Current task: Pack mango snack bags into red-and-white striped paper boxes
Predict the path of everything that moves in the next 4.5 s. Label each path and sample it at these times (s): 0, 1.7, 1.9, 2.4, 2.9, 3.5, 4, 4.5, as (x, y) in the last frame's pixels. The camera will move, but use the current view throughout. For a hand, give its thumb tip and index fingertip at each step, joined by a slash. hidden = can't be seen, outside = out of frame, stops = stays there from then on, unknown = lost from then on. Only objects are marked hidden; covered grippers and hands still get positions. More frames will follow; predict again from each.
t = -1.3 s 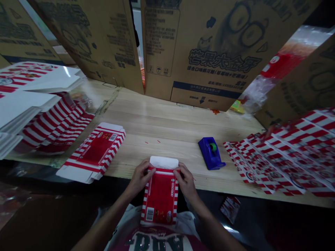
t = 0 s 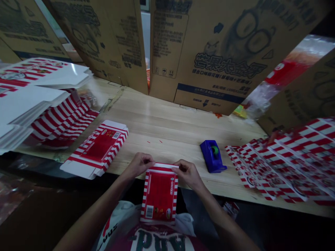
red-and-white striped paper box: (160, 193) (167, 196) (169, 194) (170, 196) (171, 195) (176, 201) (180, 204) (182, 173)
left hand: (155, 164)/(153, 168) (166, 172)/(166, 170) (168, 169)/(168, 169) (170, 170)/(168, 170) (173, 170)/(168, 172) (183, 172)/(179, 173) (186, 180)/(184, 181) (186, 190)/(201, 190)
right hand: (173, 168)/(174, 170) (175, 174)/(173, 178) (194, 168)/(189, 165) (221, 163)/(221, 165) (224, 173)/(222, 177) (187, 180)/(191, 177) (194, 183)/(183, 181) (208, 163)/(199, 164)

